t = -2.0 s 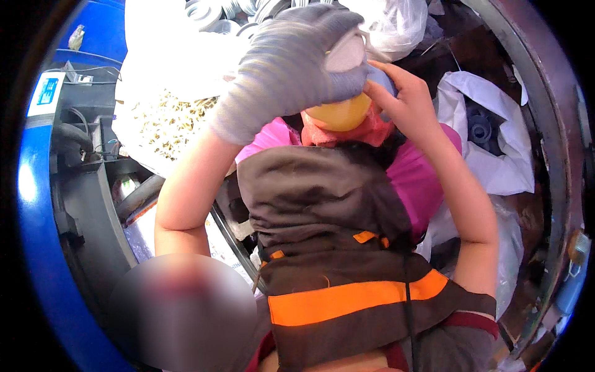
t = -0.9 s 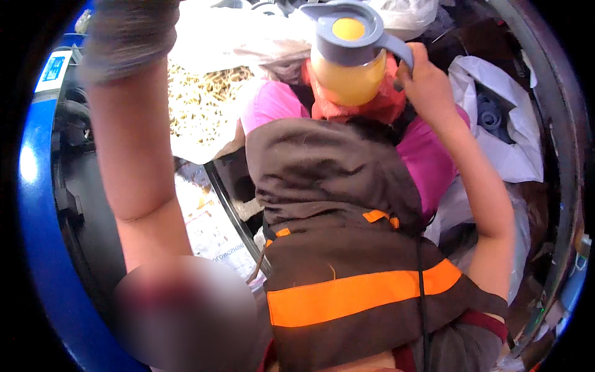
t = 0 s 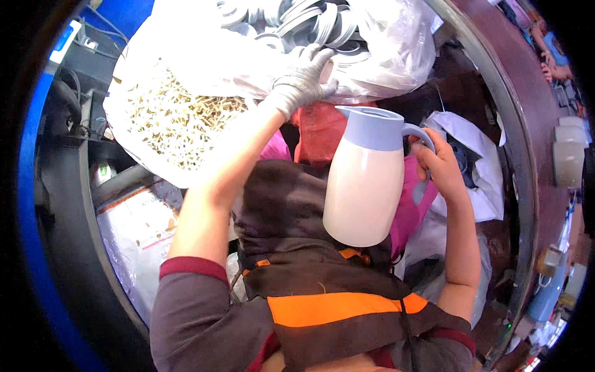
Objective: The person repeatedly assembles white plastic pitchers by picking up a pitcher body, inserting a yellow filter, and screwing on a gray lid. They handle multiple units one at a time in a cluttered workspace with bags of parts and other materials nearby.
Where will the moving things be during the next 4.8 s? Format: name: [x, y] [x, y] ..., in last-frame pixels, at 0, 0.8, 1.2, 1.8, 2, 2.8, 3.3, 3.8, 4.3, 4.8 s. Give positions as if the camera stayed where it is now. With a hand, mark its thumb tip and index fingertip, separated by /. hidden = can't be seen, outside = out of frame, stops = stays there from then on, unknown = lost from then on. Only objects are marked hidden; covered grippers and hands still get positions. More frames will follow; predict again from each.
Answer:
cream pitcher with gray handle: [366, 179] [273, 135] [251, 107] [270, 121] [279, 129] [288, 191] [535, 88] [572, 110] hidden hidden
cream pitcher with gray handle: hidden hidden hidden hidden hidden hidden hidden hidden [350, 183] [248, 159]
gray round base cap: hidden [328, 26] [334, 23] [332, 101] [345, 117] [329, 251] [486, 123] hidden hidden hidden
cream ring-shaped tool: [325, 70] [297, 77] stops
left hand: [330, 80]/[323, 51] [210, 116]/[226, 111] [173, 125]/[189, 118] [193, 131]/[212, 121] [200, 132]/[216, 124] [267, 131]/[269, 128] [317, 118]/[321, 128] [321, 162]/[327, 167] [316, 148]/[314, 124] [164, 148]/[182, 139]
right hand: [413, 145]/[408, 141] [331, 25]/[354, 44] [348, 18]/[349, 22] [348, 154]/[352, 142] [367, 169]/[366, 141] [378, 139]/[360, 151] [561, 120]/[547, 98] unknown

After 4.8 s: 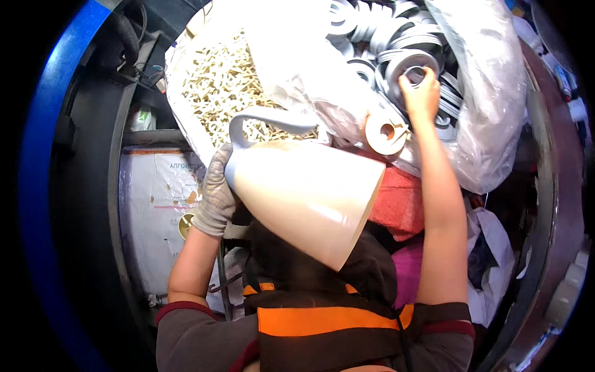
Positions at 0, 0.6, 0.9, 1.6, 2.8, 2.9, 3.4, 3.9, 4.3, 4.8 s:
cream pitcher with gray handle: [305, 195] [337, 188] [349, 197] [533, 281] hidden hidden hidden hidden hidden hidden
cream pitcher body: [188, 225] [188, 225] [188, 225] hidden [198, 232] [199, 230] [201, 234] [231, 294] [337, 293] [341, 290]
gray round base cap: [412, 73] [412, 213] [432, 221] [454, 298] hidden hidden hidden hidden hidden hidden
left hand: [223, 146]/[245, 142] [262, 146]/[283, 146] [269, 201]/[284, 180] [313, 173]/[324, 160] [198, 224]/[189, 208] [195, 221]/[192, 208] [192, 225]/[190, 214] [207, 226]/[221, 214] [342, 291]/[356, 263] [246, 109]/[224, 78]
right hand: [405, 76]/[428, 69] [400, 238]/[428, 186] [387, 219]/[392, 196] [528, 355]/[521, 337] [447, 216]/[446, 202] [440, 219]/[439, 203] [413, 232]/[411, 220] [342, 296]/[361, 229] [337, 316]/[380, 256] [379, 286]/[383, 280]

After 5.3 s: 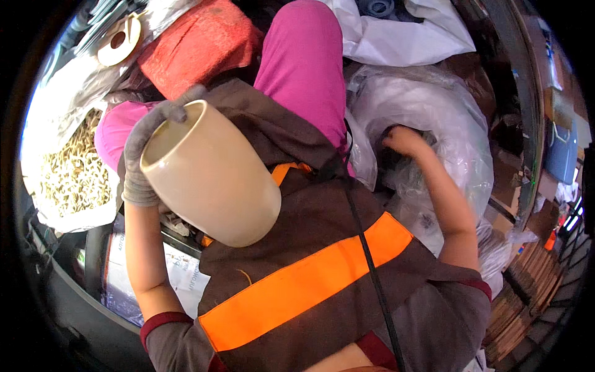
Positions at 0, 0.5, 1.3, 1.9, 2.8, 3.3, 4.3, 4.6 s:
cream pitcher body: [212, 175] [223, 173] [214, 191] [222, 183] [223, 194] [240, 172] [181, 56] [186, 57]
gray pitcher top with handle: hidden hidden [199, 75] [189, 90] [183, 125] [243, 75] [167, 10] [174, 9]
left hand: [142, 112]/[178, 104] [165, 114]/[192, 107] [155, 111]/[184, 64] [118, 121]/[182, 90] [165, 156]/[188, 113] [138, 62]/[147, 46] unknown
right hand: [385, 142]/[391, 140] [379, 181]/[387, 177] [278, 101]/[248, 77] [227, 57]/[219, 55] [216, 85]/[206, 72] [299, 31]/[326, 60] [209, 2]/outside outside

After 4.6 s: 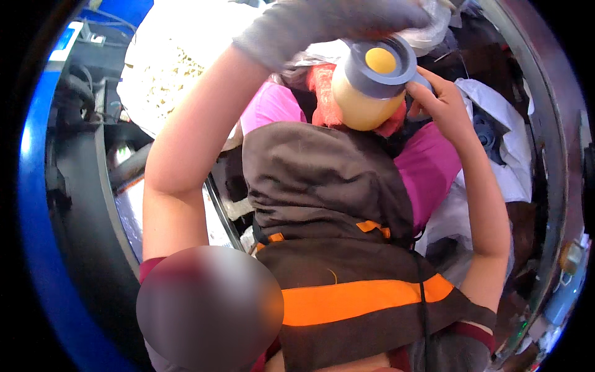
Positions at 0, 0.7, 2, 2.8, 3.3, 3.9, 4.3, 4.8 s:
cream pitcher body: [366, 104] [358, 103] [281, 123] [278, 121] [315, 151] hidden hidden hidden
gray pitcher top with handle: [379, 65] [372, 65] [201, 118] [211, 135] [248, 119] hidden hidden hidden
gray round base cap: hidden hidden [290, 4] [312, 85] [482, 69] [551, 86] hidden hidden
cream ring-shaped tool: [430, 13] hidden [328, 72] [328, 72] [328, 72] [340, 69] [321, 71] [323, 75]
left hand: [426, 21]/outside [422, 65]/[411, 13] [194, 97]/[213, 92] [202, 114]/[220, 109] [264, 171]/[253, 136] [350, 75]/[346, 65] [358, 65]/[363, 59] [151, 112]/[145, 112]
right hand: [412, 85]/[405, 69] [421, 89]/[425, 81] [291, 9]/outside [336, 114]/[320, 57] [383, 102]/[364, 116] unknown

